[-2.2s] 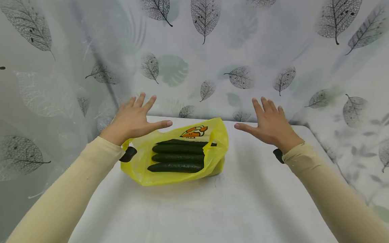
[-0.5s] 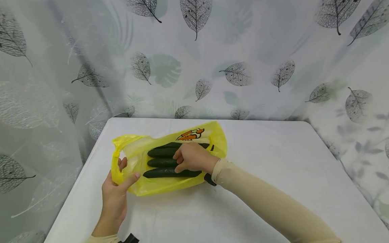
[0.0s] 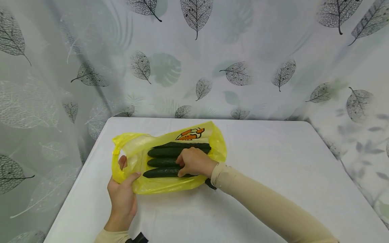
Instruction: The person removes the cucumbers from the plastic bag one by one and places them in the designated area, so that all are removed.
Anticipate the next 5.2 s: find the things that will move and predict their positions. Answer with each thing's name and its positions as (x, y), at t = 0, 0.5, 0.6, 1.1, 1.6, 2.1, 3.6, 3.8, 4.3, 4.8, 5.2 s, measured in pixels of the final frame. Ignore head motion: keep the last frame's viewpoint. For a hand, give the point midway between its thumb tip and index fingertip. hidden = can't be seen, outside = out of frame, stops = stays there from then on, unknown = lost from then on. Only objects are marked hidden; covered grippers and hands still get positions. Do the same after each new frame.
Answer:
green cucumber: (173, 173) (173, 174) (173, 174) (173, 176) (172, 172) (171, 163) (253, 111) (256, 122) (259, 138) (270, 146) (269, 147)
left hand: (133, 165) (135, 164) (135, 164) (134, 164) (129, 160) (127, 156) (131, 159) stops
right hand: (178, 170) (179, 174) (179, 175) (180, 176) (181, 172) (179, 166) (257, 120) (261, 127) (267, 140) (270, 145) (269, 146)

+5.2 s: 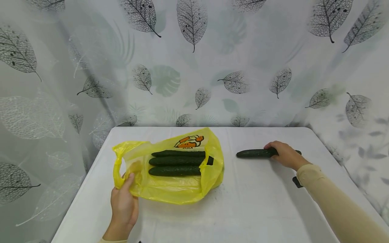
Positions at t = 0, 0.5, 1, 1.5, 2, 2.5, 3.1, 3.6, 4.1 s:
green cucumber: (268, 153) (267, 157) (271, 161) stops
right hand: (270, 153) (270, 154) (262, 148) (238, 127) (189, 142) (173, 159) (176, 169) (177, 177) (179, 177)

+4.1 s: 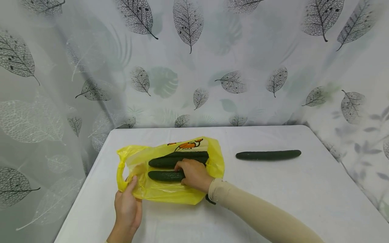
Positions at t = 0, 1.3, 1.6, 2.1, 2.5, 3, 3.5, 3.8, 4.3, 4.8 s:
green cucumber: (177, 176) (169, 159) (177, 140) (186, 135) (210, 145) (246, 150) (265, 158) (269, 162) stops
right hand: (179, 177) (180, 165) (185, 150) (200, 142) (221, 149) (250, 152) (267, 160) (270, 163) stops

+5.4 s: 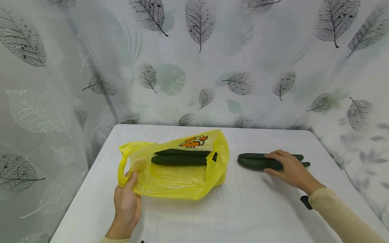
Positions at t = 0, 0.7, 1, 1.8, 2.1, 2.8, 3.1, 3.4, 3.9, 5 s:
green cucumber: (182, 161) (182, 161) (182, 161) (180, 160) (182, 160) (181, 164) (180, 168) (180, 168) (179, 170) (179, 152)
right hand: (266, 164) (218, 154) (191, 155) (177, 158) (180, 161) (182, 166) (183, 168) (184, 169) (184, 171) (186, 162)

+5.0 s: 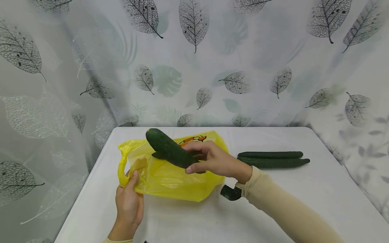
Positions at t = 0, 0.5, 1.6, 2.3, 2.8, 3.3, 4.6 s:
green cucumber: (176, 153) (185, 139) (256, 168) (269, 169) (276, 171) stops
right hand: (184, 163) (195, 154) (253, 170) (269, 171) (274, 172) (274, 173) (266, 170)

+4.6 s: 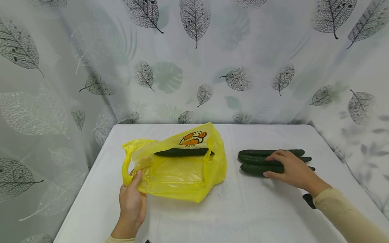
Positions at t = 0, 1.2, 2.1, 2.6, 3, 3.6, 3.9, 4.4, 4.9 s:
green cucumber: (183, 152) (183, 152) (179, 152) (181, 153) (182, 153) (182, 158) (181, 160) (177, 163) (178, 161)
left hand: (141, 165) (145, 159) (146, 160) (148, 160) (148, 160) (148, 160) (147, 161) (141, 161) (140, 161)
right hand: (267, 168) (190, 156) (175, 157) (178, 155) (183, 155) (186, 159) (187, 160) (189, 160) (185, 161)

